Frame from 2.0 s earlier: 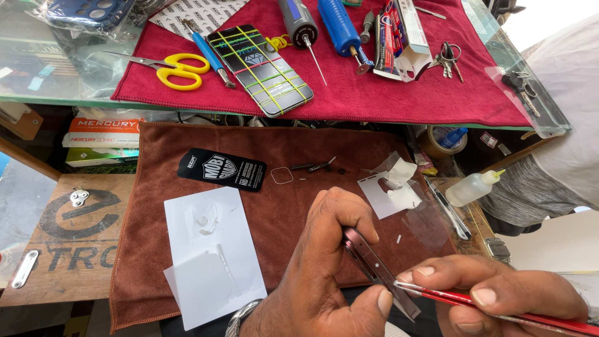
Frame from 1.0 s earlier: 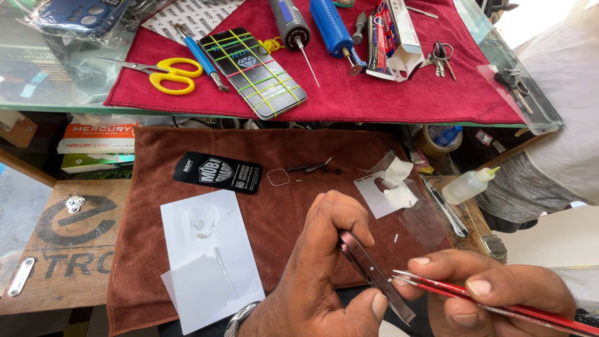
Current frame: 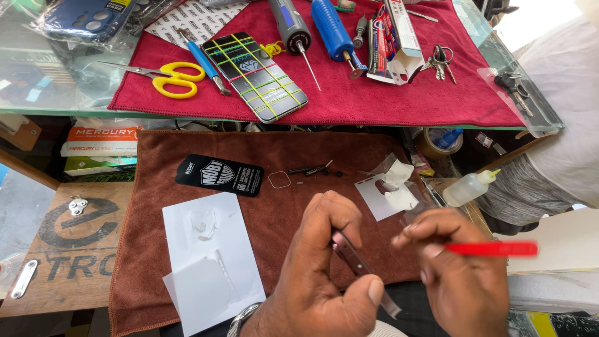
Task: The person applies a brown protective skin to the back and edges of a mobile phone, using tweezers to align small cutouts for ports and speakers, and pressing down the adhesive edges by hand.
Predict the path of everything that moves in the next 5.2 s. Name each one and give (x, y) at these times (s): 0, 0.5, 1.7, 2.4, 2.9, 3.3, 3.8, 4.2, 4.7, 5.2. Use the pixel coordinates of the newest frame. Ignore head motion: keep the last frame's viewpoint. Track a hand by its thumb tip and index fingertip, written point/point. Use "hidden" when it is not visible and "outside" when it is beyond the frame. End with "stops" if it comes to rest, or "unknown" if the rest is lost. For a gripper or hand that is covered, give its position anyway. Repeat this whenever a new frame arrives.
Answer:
brown mobile phone: (363, 271) (340, 240) (349, 180) (432, 205) (449, 214) (443, 217) (442, 219) (469, 226) (456, 233) (454, 233)
red tweezers: (473, 248) (404, 275) hidden hidden hidden hidden hidden (380, 217) stops
left hand: (376, 285)/(354, 241) (320, 216)/(318, 211) (302, 181)/(298, 167) (379, 258)/(361, 215) (374, 250)/(367, 242) (370, 244)/(369, 247) (374, 235)/(390, 227) (375, 244)/(386, 241) (371, 258)/(381, 251) (373, 268)/(375, 265)
right hand: (430, 254)/(418, 232) (348, 267)/(368, 223) (414, 232)/(394, 202) (466, 208)/(443, 186) (480, 216)/(456, 194) (477, 213)/(451, 193) (475, 212)/(451, 192) (498, 221)/(477, 201) (495, 223)/(470, 200) (488, 221)/(468, 202)

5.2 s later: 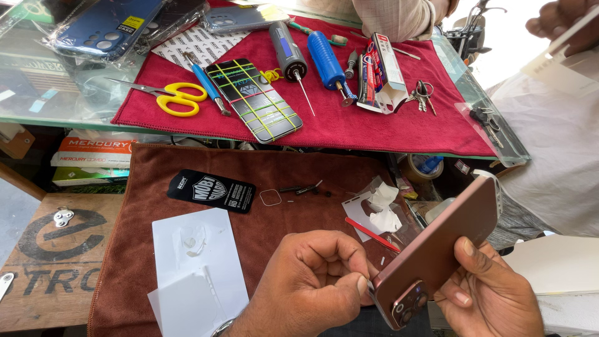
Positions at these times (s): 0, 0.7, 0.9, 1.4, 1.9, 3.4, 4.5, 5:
brown mobile phone: (436, 251) (423, 239) (424, 239) (431, 243) (459, 235) (459, 244) (442, 226) (428, 243)
left hand: (362, 283)/(364, 280) (346, 245)/(351, 234) (359, 259)/(362, 212) (359, 253)/(372, 254) (361, 238)/(376, 245) (398, 292)/(401, 276) (392, 281)/(394, 250) (374, 256)/(378, 264)
right hand: (467, 241)/(449, 223) (456, 231)/(444, 220) (454, 229)/(435, 218) (462, 236)/(446, 219) (476, 242)/(474, 225) (471, 242)/(457, 218) (437, 248)/(426, 218) (425, 262)/(416, 219)

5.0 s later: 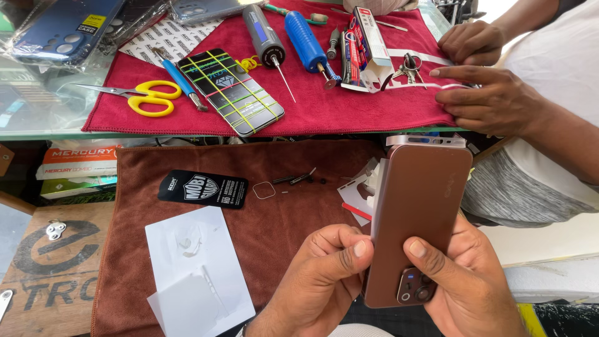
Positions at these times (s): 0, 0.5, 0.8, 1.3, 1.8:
brown mobile phone: (416, 223) (411, 230) (404, 238) (402, 243) (394, 251)
left hand: (362, 241)/(367, 249) (370, 247)/(366, 248) (356, 241)/(352, 258) (369, 246)/(362, 247) (347, 246)/(342, 257)
right hand: (415, 242)/(404, 199) (406, 251)/(395, 211) (406, 254)/(390, 217) (398, 262)/(387, 228) (397, 270)/(382, 237)

